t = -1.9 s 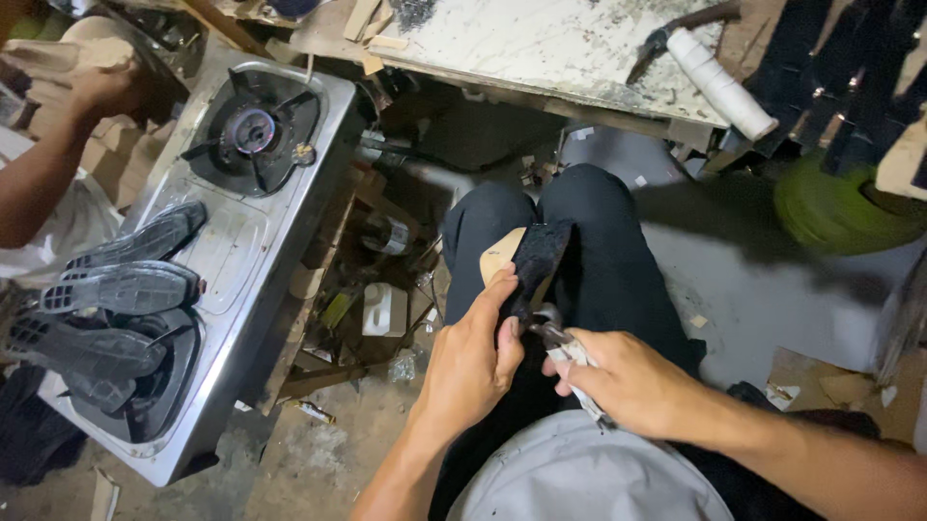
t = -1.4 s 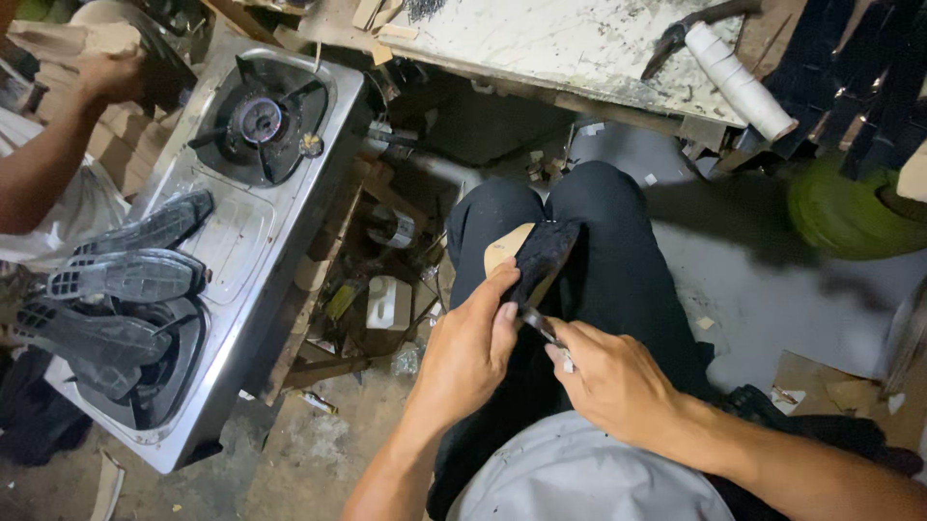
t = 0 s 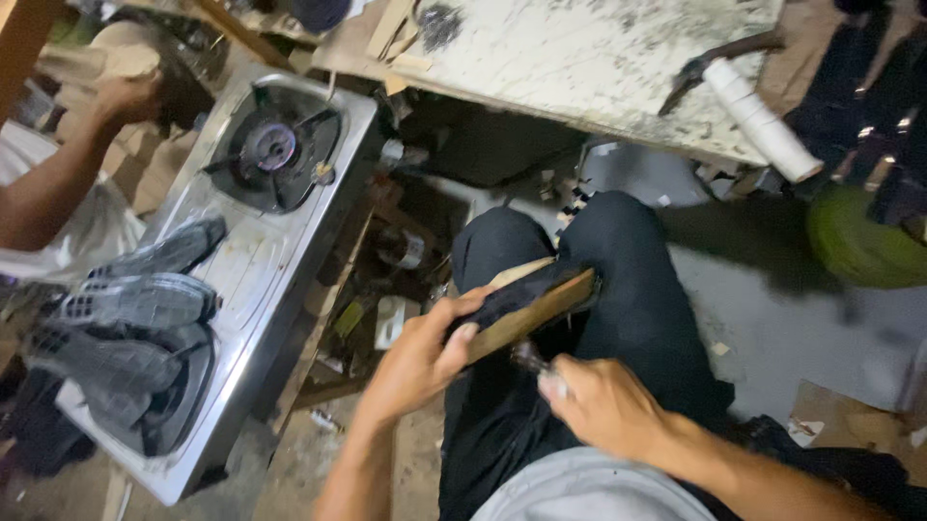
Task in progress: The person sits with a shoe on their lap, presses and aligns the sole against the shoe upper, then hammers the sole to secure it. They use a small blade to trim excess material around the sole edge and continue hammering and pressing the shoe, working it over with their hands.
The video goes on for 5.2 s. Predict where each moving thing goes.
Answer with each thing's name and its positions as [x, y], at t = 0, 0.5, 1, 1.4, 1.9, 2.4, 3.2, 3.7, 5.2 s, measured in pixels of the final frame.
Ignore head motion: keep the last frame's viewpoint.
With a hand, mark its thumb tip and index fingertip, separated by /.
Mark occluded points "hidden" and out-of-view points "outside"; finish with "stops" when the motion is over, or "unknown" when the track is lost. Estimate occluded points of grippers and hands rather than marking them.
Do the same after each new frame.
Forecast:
black shoe on wooden last: [521, 304] [576, 337] [578, 336] [579, 336] [581, 331] [582, 331] [581, 324] [576, 326] [570, 338]
pincers with white-wrapped handles: [546, 376] [588, 417] stops
hammer with white-wrapped handle: [749, 107] [737, 86] [743, 332] [648, 321] [641, 292] [712, 271] [726, 235] [771, 141] [771, 141]
left hand: [476, 326]/[484, 302] [574, 254]/[573, 246] [584, 242]/[589, 242] [579, 245]/[590, 244] [547, 215]/[591, 240] [551, 215]/[598, 243] [547, 209]/[595, 227] [539, 251]/[569, 260] [496, 240]/[540, 239]
right hand: [537, 390]/[549, 381] [729, 136]/[750, 98] [683, 346]/[690, 319] [636, 350]/[655, 328] [643, 330]/[657, 296] [679, 318]/[679, 301] [712, 265]/[749, 228] [726, 198]/[738, 165] [602, 433]/[625, 372]

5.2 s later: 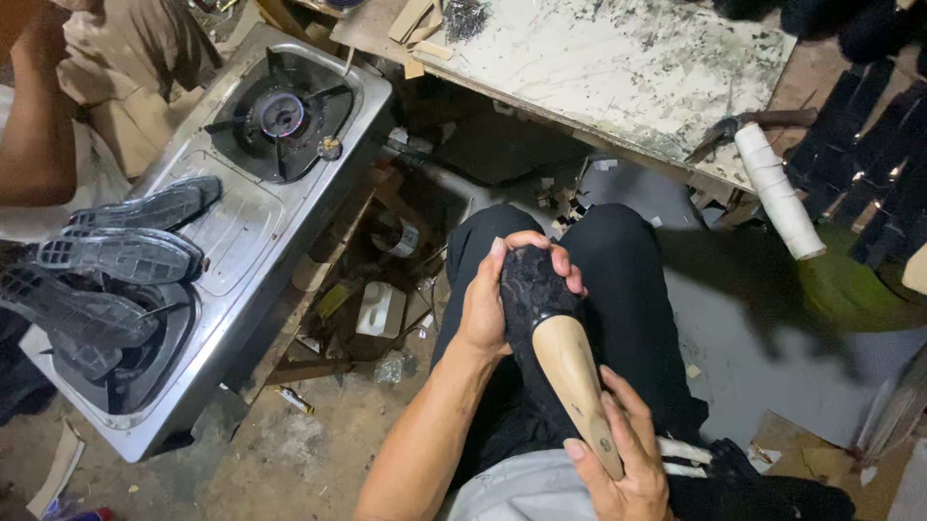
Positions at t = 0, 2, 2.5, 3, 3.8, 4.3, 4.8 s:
black shoe on wooden last: [558, 347] [602, 392] [589, 340] [564, 274] [554, 267] [559, 269] [564, 273]
pincers with white-wrapped handles: [678, 457] [678, 457] [678, 457] [631, 452] [591, 372] [548, 348] [548, 337]
left hand: [498, 243]/[541, 248] [367, 409]/[254, 330] [545, 387]/[541, 319] [527, 300]/[530, 257] [518, 309]/[527, 269] [525, 319]/[538, 279] [524, 319]/[545, 279]
right hand: [576, 443]/[606, 386] [570, 430]/[627, 328] [619, 367]/[616, 341] [622, 475]/[622, 422] [589, 398]/[587, 330] [560, 366]/[553, 344] [567, 362]/[566, 321]

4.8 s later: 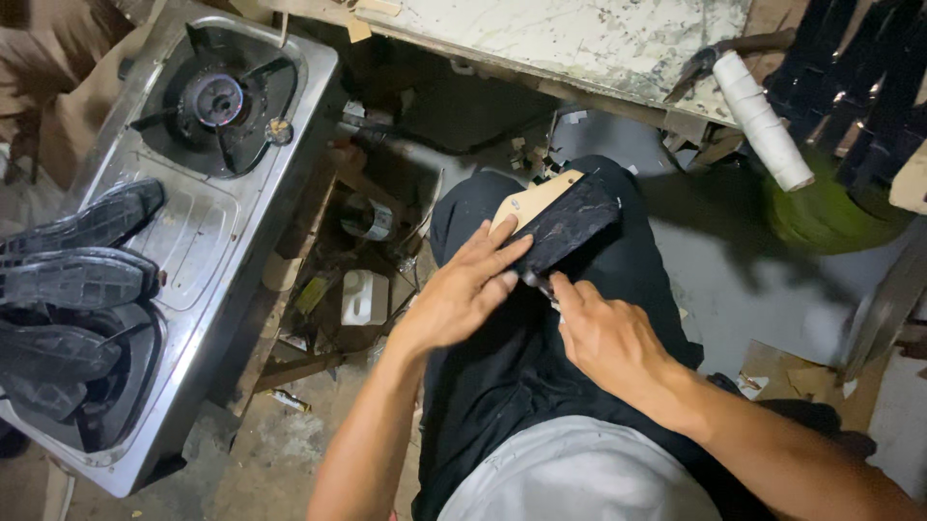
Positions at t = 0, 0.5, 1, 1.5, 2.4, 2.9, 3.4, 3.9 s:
black shoe on wooden last: [550, 227] [558, 222] [571, 216] [573, 220] [572, 220] [569, 212] [553, 222] [556, 222]
pincers with white-wrapped handles: [550, 295] [573, 288] [592, 267] [624, 268] [643, 247] [620, 254] [554, 306] [562, 292]
left hand: [515, 281]/[532, 237] [535, 261]/[552, 223] [558, 244]/[566, 203] [559, 262]/[579, 213] [552, 234]/[566, 187] [556, 237]/[564, 185] [507, 284]/[507, 228] [511, 288]/[518, 236]
right hand: [563, 318]/[558, 277] [579, 311]/[564, 270] [601, 294]/[601, 259] [624, 288]/[614, 250] [612, 254]/[630, 230] [598, 261]/[608, 257] [554, 318]/[538, 304] [565, 304]/[554, 269]

